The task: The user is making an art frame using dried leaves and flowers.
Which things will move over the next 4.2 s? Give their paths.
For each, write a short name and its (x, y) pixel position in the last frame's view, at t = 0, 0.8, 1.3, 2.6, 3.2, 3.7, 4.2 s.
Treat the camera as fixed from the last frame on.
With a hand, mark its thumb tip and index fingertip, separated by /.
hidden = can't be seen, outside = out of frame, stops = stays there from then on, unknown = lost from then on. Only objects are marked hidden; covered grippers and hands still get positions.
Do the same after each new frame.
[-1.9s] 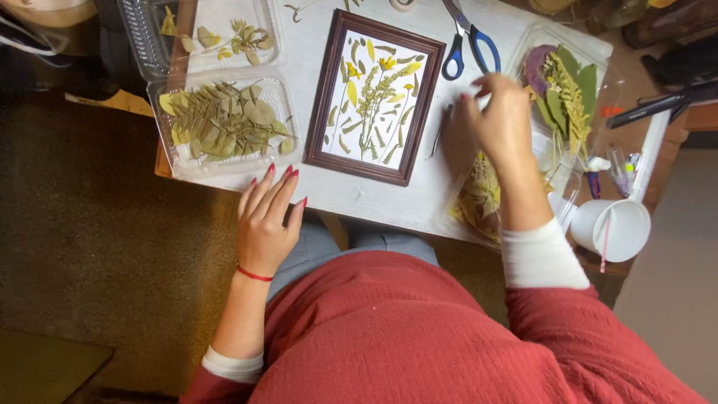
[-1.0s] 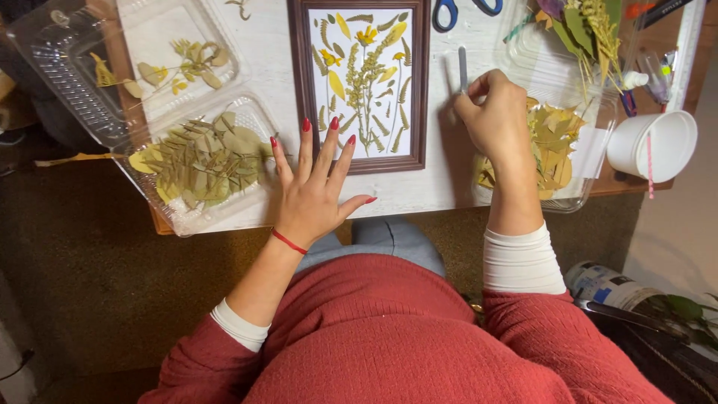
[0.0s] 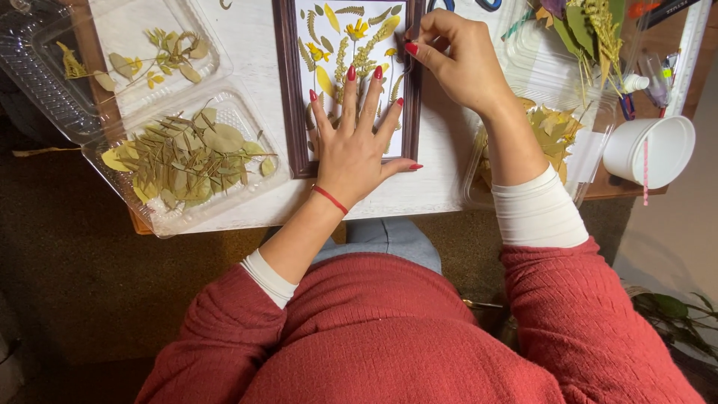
metal tweezers: (417, 40) (407, 32) (402, 35) (428, 102) stops
small roll of white tape: hidden hidden hidden outside outside (361, 159) (360, 183)
left hand: (416, 166)/(397, 104) (415, 168)/(395, 101) (417, 162)/(395, 98) outside outside (361, 175)/(352, 163) (360, 193)/(356, 184)
right hand: (413, 47)/(422, 39) (406, 48)/(413, 40) (404, 52)/(409, 41) (451, 84)/(461, 77) (408, 6)/outside (376, 154)/(372, 134) (378, 179)/(381, 169)

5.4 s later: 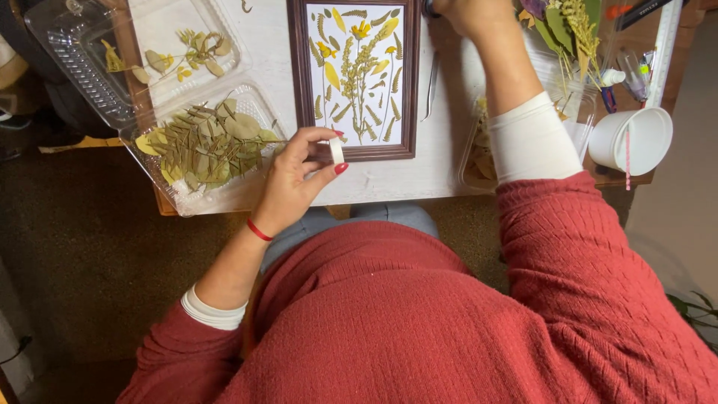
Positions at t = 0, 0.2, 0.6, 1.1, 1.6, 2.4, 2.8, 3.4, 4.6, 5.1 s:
small roll of white tape: (337, 151) (327, 143) (354, 147) (365, 161) (363, 161) (379, 38) outside outside hidden hidden
blue-handled scissors: outside (453, 3) (436, 143) (428, 155) (422, 151) (505, 17) outside outside hidden hidden
left hand: (341, 168)/(337, 138) (335, 162)/(328, 129) (357, 166)/(361, 131) (365, 178)/(372, 146) (365, 176)/(373, 146) (375, 65)/(386, 8) outside outside (344, 158)/(363, 97) (336, 160)/(356, 98)

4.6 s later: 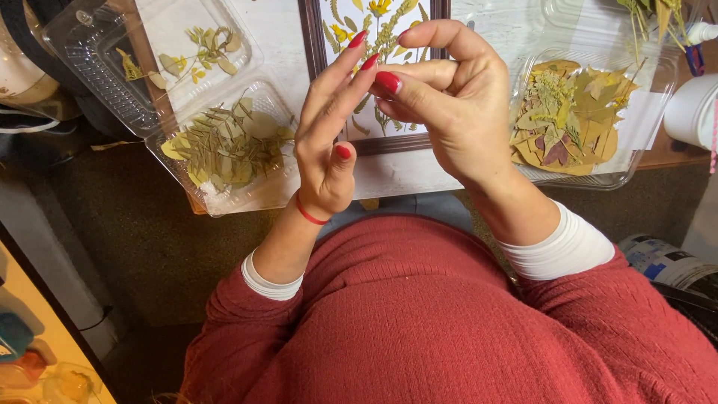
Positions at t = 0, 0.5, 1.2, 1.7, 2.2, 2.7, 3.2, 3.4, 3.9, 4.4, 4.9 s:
left hand: (344, 148)/(367, 71) (336, 151)/(359, 73) (323, 150)/(359, 72) (315, 144)/(358, 70) (319, 148)/(357, 73) (306, 142)/(354, 70) (289, 124)/(348, 71) (271, 115)/(335, 67) (253, 122)/(348, 78) (250, 120)/(347, 80) (221, 85)/(344, 88)
right hand: (399, 76)/(407, 40) (390, 78)/(395, 52) (387, 77)/(392, 68) (387, 74)/(393, 68) (386, 75)/(394, 69) (383, 73)/(391, 68) (380, 71)/(387, 63) (376, 77)/(399, 62) (365, 78)/(395, 9) (363, 81)/(387, 10) (366, 92)/(369, 44)

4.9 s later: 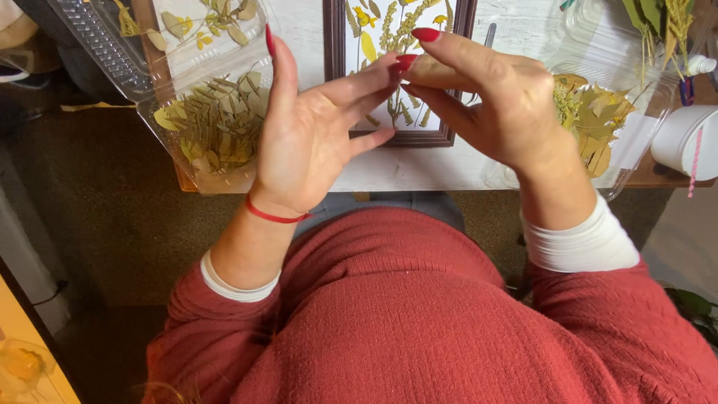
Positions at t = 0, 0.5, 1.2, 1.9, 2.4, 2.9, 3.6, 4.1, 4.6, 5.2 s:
left hand: (262, 50)/(390, 71) (270, 30)/(407, 97) (268, 29)/(409, 101) (263, 30)/(406, 101) (265, 30)/(406, 105) (280, 49)/(399, 95) (279, 41)/(405, 90) (278, 42)/(403, 90) (281, 42)/(404, 92) (301, 51)/(409, 69)
right hand: (415, 77)/(445, 24) (419, 106)/(419, 47) (420, 111)/(407, 53) (418, 114)/(408, 57) (420, 116)/(399, 57) (416, 100)/(437, 24) (414, 95)/(445, 32) (414, 97)/(441, 39) (415, 95)/(438, 37) (445, 64)/(481, 11)

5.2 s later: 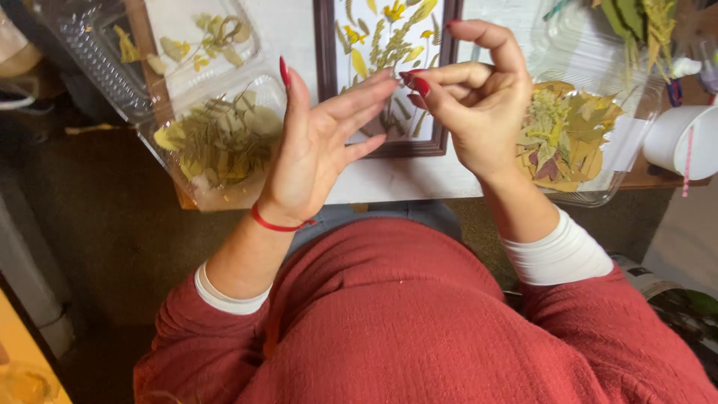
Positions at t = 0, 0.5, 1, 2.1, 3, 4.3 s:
metal tweezers: (468, 63) (468, 63) (496, 41) (530, 62) (510, 57) (499, 68)
left hand: (285, 78)/(392, 88) (312, 75)/(401, 80) (327, 79)/(408, 73) (338, 106)/(404, 96) (350, 103)/(420, 103) (362, 111)/(415, 103)
right hand: (427, 81)/(458, 30) (493, 23)/(486, 14) (473, 62)/(489, 57) (493, 90)/(494, 75) (470, 85)/(471, 77) (466, 94)/(466, 86)

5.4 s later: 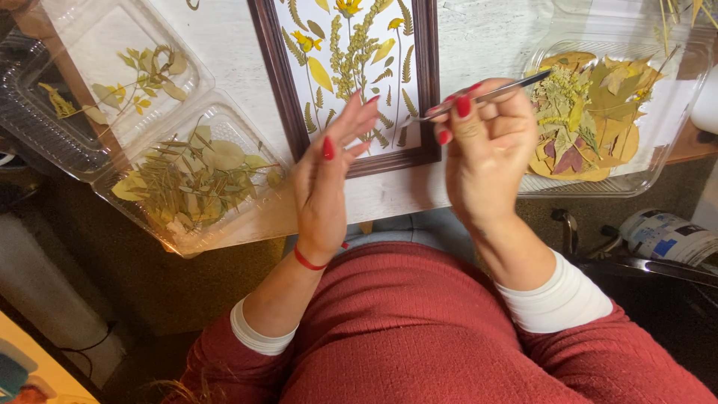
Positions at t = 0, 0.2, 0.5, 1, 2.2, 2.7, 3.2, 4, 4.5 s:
metal tweezers: (482, 97) (540, 82) (540, 67) (537, 78) (454, 66) (436, 56) (434, 62) (434, 65) (430, 72)
left hand: (331, 145)/(354, 99) (357, 134)/(357, 118) (397, 96)/(390, 88) (393, 86)/(391, 91) (391, 122)/(385, 116) (368, 172)/(366, 162) (375, 166)/(375, 159) (382, 145)/(378, 148) (380, 140)/(380, 144)
right hand: (463, 101)/(472, 99) (518, 84)/(525, 87) (517, 75)/(526, 76) (512, 84)/(520, 86) (444, 76)/(443, 69) (423, 76)/(425, 67) (421, 77)/(425, 70) (419, 80)/(424, 71) (417, 83)/(423, 77)

